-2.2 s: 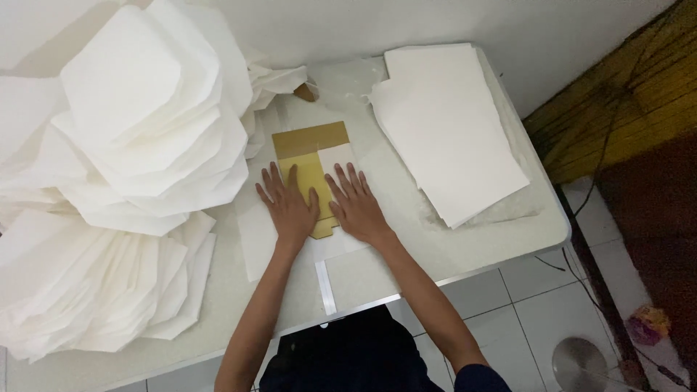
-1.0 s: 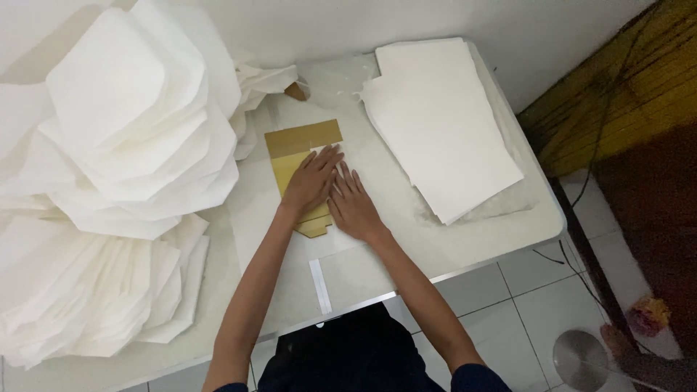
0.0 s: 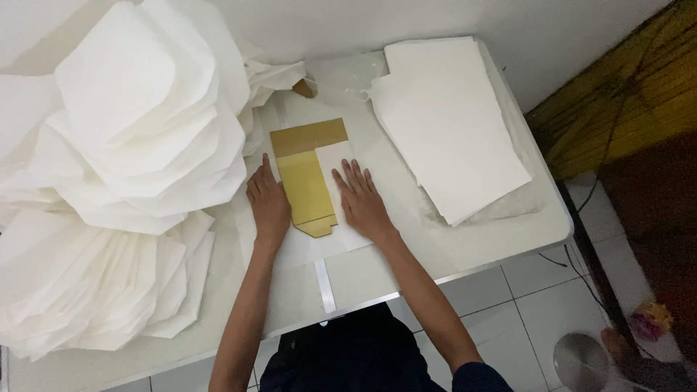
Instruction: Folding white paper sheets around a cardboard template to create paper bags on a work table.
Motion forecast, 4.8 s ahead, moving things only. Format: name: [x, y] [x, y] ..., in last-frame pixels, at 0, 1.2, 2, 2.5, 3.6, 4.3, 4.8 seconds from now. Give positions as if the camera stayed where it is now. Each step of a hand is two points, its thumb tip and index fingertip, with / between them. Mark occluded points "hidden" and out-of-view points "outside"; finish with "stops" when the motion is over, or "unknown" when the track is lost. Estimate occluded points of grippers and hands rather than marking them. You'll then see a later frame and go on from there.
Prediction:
white paper sheet: [326, 201] [326, 201] [325, 200] [328, 200] [347, 206] [344, 210] [345, 217]
bunch of white paper bags: [125, 85] [125, 85] [125, 85] [125, 85] [125, 85] [125, 85] [217, 191]
left hand: [276, 183]/[265, 157] [354, 167]/[357, 146] [354, 170]/[349, 143] [356, 172]/[350, 143] [350, 171]/[351, 141] [348, 172]/[349, 140] [364, 170]/[360, 141]
right hand: [343, 194]/[331, 171] [342, 195]/[337, 173] [367, 236]/[365, 222] [354, 154]/[358, 152] [365, 209]/[371, 208] [359, 211]/[359, 205] [258, 179]/[272, 115]

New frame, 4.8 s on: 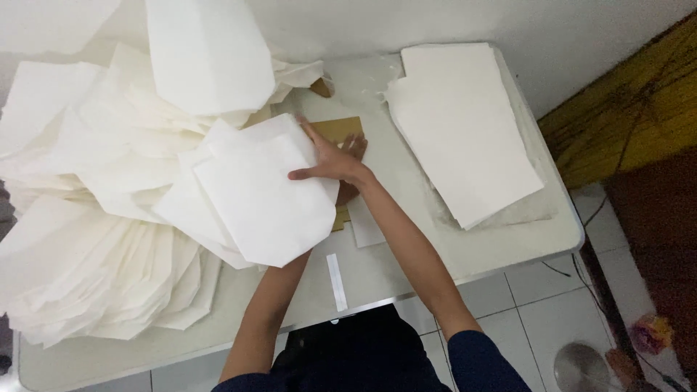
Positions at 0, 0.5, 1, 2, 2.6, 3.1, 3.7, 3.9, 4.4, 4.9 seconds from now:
white paper sheet: [362, 220] [356, 222] [364, 221] [320, 205] [342, 203] stops
bunch of white paper bags: [255, 192] [240, 203] [223, 182] [100, 73] stops
left hand: [383, 174]/[380, 146] [380, 178]/[380, 153] [372, 178]/[373, 158] [367, 169]/[364, 139] [365, 172]/[363, 147] [355, 165]/[366, 141] [377, 179]/[365, 139] [375, 177]/[360, 137] [369, 175]/[363, 152] [373, 169]/[362, 147]
right hand: [281, 180]/[296, 116] [269, 193]/[263, 128] [262, 173]/[265, 131] outside [330, 91]/[329, 82] [360, 165]/[374, 153] [370, 218]/[382, 204] [372, 222]/[379, 207] [373, 224]/[374, 201] [386, 242]/[384, 227]

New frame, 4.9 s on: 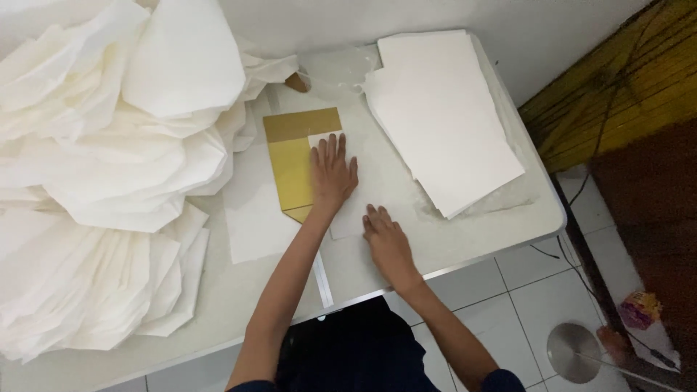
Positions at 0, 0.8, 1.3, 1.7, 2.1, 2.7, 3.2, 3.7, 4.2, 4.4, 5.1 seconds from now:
yellow cardboard template: [307, 161] [307, 161] [307, 161] [307, 161] [307, 161] [307, 161] [307, 161] [307, 164] [325, 160] stops
left hand: [353, 159]/[342, 138] [342, 149]/[342, 136] [351, 158]/[340, 133] [353, 158]/[339, 130] [352, 158]/[340, 129] [352, 158]/[340, 129] [348, 153]/[338, 131] [319, 148]/[309, 124] [283, 212]/[250, 198] [284, 214]/[269, 191] [336, 197]/[319, 160]
right hand: [368, 232]/[366, 218] [355, 178]/[347, 160] [361, 211]/[360, 194] [353, 237]/[365, 214] [356, 251]/[370, 229] [360, 215]/[367, 189] [368, 187]/[364, 172] [324, 177]/[325, 147] [334, 174]/[335, 150] [335, 175]/[335, 151] [342, 172]/[338, 157]

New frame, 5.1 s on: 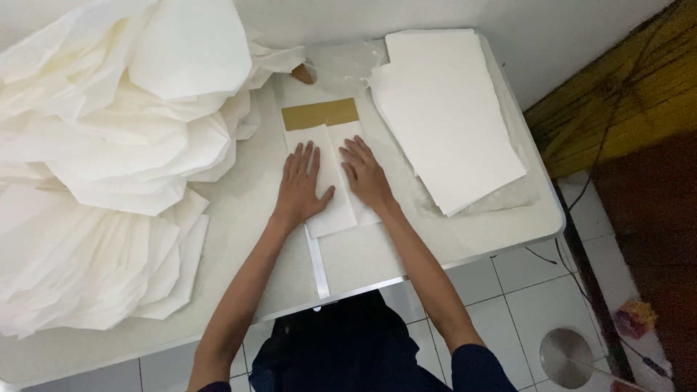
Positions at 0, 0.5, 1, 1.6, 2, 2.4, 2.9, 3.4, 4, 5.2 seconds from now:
left hand: [336, 188]/[320, 150] [337, 186]/[327, 152] [340, 184]/[328, 150] [341, 184]/[327, 148] [340, 186]/[327, 148] [340, 185]/[326, 149] [344, 199]/[326, 148] [327, 153]/[328, 128] [324, 147]/[316, 125] [329, 218]/[329, 193]
right hand: [342, 164]/[339, 148] [341, 166]/[334, 149] [341, 167]/[333, 148] [343, 168]/[338, 148] [344, 169]/[334, 150] [343, 169]/[334, 150] [333, 172]/[330, 153] [334, 172]/[331, 153] [329, 155]/[320, 127] [331, 151]/[319, 129]

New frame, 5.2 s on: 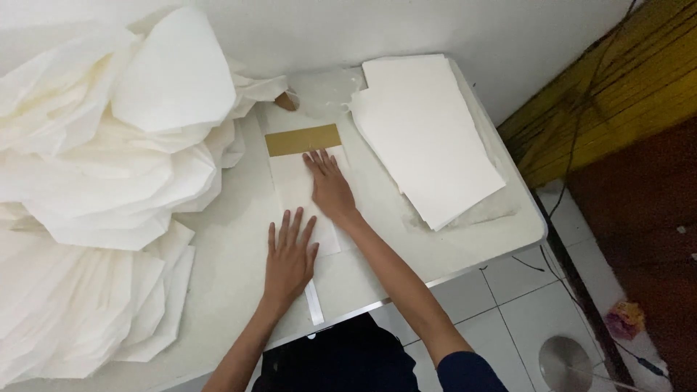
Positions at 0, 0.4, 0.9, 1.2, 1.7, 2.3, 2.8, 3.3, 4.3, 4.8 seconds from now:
left hand: [317, 243]/[316, 217] [324, 246]/[315, 217] [325, 257]/[310, 218] [328, 243]/[315, 221] [312, 228]/[317, 222] [313, 226]/[315, 220] [323, 236]/[320, 217] [298, 246]/[315, 219] [307, 225]/[316, 205] [308, 216]/[309, 206]
right hand: [316, 176]/[303, 156] [316, 173]/[315, 144] [335, 226]/[331, 167] [353, 250]/[339, 214] [363, 240]/[336, 218] [346, 234]/[336, 218] [341, 219]/[332, 213] [346, 228]/[334, 221] [333, 211]/[327, 197] [352, 211]/[341, 180]

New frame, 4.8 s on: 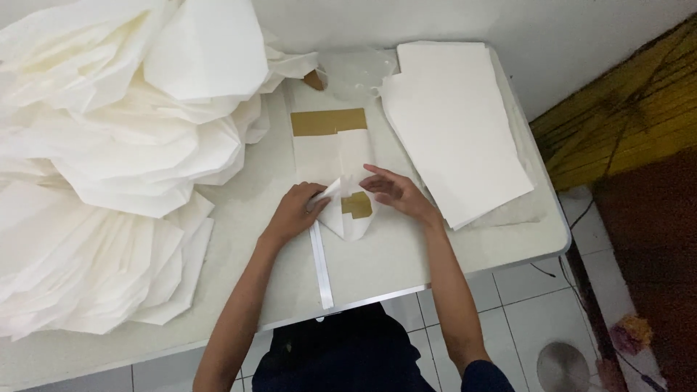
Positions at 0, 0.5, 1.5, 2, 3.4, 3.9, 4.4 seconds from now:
left hand: [328, 200]/[330, 189] [334, 210]/[343, 193] [336, 194]/[334, 179] [340, 191]/[338, 166] [347, 175]/[346, 171] [346, 171]/[342, 168] [332, 176]/[338, 159]
right hand: [374, 199]/[365, 166] [359, 205]/[359, 195] [356, 185]/[357, 183] [355, 183]/[356, 180] [365, 175]/[353, 173] [350, 186]/[354, 187] [355, 177]/[355, 181]

